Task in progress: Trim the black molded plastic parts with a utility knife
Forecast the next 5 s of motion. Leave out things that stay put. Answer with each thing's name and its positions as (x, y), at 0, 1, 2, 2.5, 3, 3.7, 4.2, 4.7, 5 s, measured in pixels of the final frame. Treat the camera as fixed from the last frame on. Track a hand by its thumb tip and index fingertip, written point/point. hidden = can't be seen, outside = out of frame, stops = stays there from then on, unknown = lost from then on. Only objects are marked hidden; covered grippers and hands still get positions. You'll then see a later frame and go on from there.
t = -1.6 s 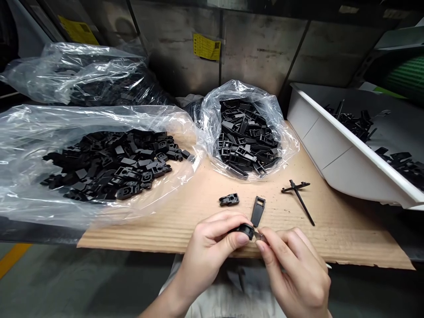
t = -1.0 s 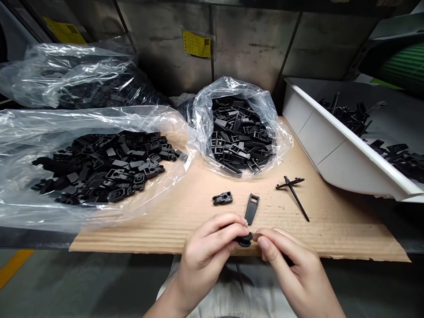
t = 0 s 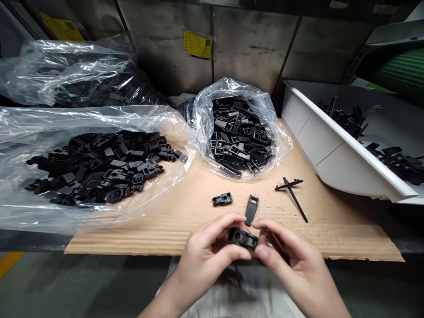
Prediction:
utility knife: (276, 245) (255, 240) hidden hidden (253, 246) hidden hidden (270, 243) (260, 242)
short black plastic clip: (243, 238) (236, 232) (238, 251) (232, 244) (239, 234) (237, 230) hidden hidden hidden
short black plastic clip: (222, 200) (222, 200) (222, 200) (222, 200) (222, 200) (222, 200) (222, 200) (244, 220) (245, 228)
left hand: (246, 249)/(245, 225) (235, 239)/(245, 224) (243, 256)/(258, 235) (239, 260)/(249, 228) (233, 240)/(248, 224) (239, 237)/(248, 218) (163, 176)/(168, 165) (244, 227)/(250, 216) (241, 235)/(254, 224)

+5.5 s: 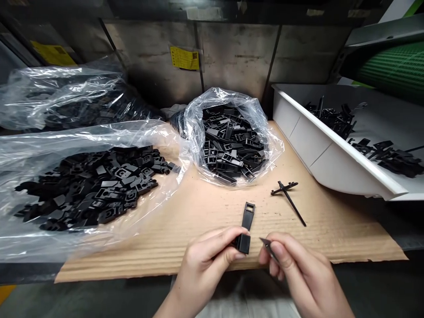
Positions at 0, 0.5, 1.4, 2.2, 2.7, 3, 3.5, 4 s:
utility knife: (272, 252) (258, 247) (263, 248) (255, 246) (256, 257) (273, 238) (253, 248) (265, 240)
short black plastic clip: (242, 243) (245, 245) (232, 235) (241, 242) (244, 249) (239, 243) (237, 243) (240, 248)
left hand: (239, 251)/(253, 236) (239, 250)/(252, 236) (233, 237)/(233, 224) (236, 246)/(251, 239) (240, 250)/(255, 247) (239, 248)/(250, 243) (238, 247)/(249, 248) (242, 253)/(253, 253)
right hand: (275, 245)/(265, 251) (260, 255)/(256, 272) (268, 251)/(256, 250) (261, 252)/(250, 254) (256, 258)/(259, 289) (276, 254)/(257, 233) (261, 254)/(247, 245) (270, 250)/(256, 238)

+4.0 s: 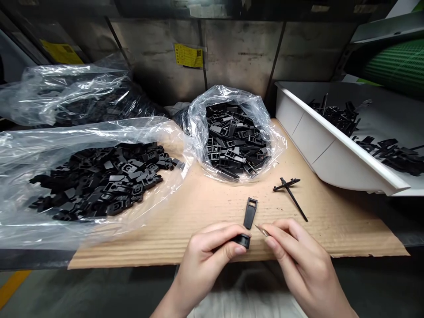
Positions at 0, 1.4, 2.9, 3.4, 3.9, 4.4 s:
utility knife: (266, 233) (272, 246) hidden (302, 248) (257, 226) (257, 226)
short black plastic clip: (242, 240) (242, 247) (148, 185) (156, 180) stops
long black plastic lever with square hole: (250, 213) (250, 213) (250, 213) (256, 216) (240, 223) (242, 225)
left hand: (244, 244)/(255, 244) (235, 246)/(251, 243) (150, 195)/(151, 183) (249, 221)/(254, 214) (235, 227)/(243, 223) (236, 229)/(244, 229)
right hand: (272, 242)/(258, 231) (269, 252)/(257, 242) unknown

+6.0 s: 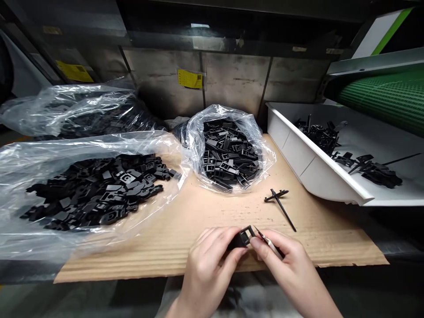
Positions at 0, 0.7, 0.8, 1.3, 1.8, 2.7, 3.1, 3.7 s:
utility knife: (273, 247) (286, 251) (274, 249) (296, 250) (278, 243) (248, 229) (265, 226) (267, 229)
long black plastic lever with square hole: (240, 239) (237, 239) (237, 239) (238, 239) (247, 244) (234, 228) (236, 234) (244, 238)
left hand: (239, 246)/(244, 234) (231, 241)/(244, 235) (231, 241)/(244, 235) (234, 242)/(244, 236) (244, 249)/(254, 233) (230, 236)/(237, 229) (237, 236)/(243, 235) (240, 242)/(242, 239)
right hand: (253, 239)/(251, 252) (273, 252)/(253, 242) (271, 252)/(253, 242) (274, 250)/(259, 251) (261, 245)/(255, 237) (260, 237)/(248, 222) (271, 234)/(262, 222) (272, 235)/(265, 222)

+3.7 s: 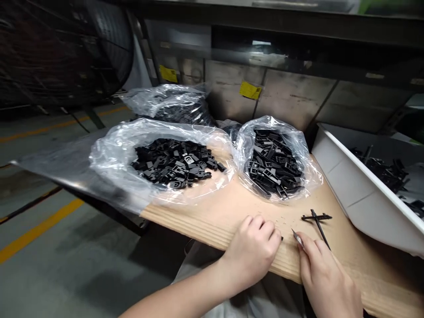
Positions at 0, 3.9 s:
long black plastic lever with square hole: (280, 238) (277, 229)
left hand: (275, 240)/(276, 239) (274, 230)/(279, 228)

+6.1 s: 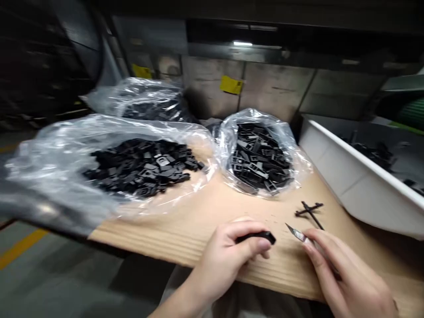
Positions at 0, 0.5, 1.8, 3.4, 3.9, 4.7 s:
utility knife: (303, 238) (291, 267) (279, 263) hidden (281, 254) (285, 256)
long black plastic lever with square hole: (257, 237) (266, 252) (259, 259) (257, 247) (261, 255) (262, 249)
left hand: (272, 241)/(278, 245) (266, 245)/(274, 258) (263, 246)/(266, 269) (265, 249)/(272, 249) (269, 259)/(277, 268) (263, 247)/(283, 240)
right hand: (311, 255)/(303, 238) (303, 279)/(285, 262) (282, 273)/(270, 277) unknown

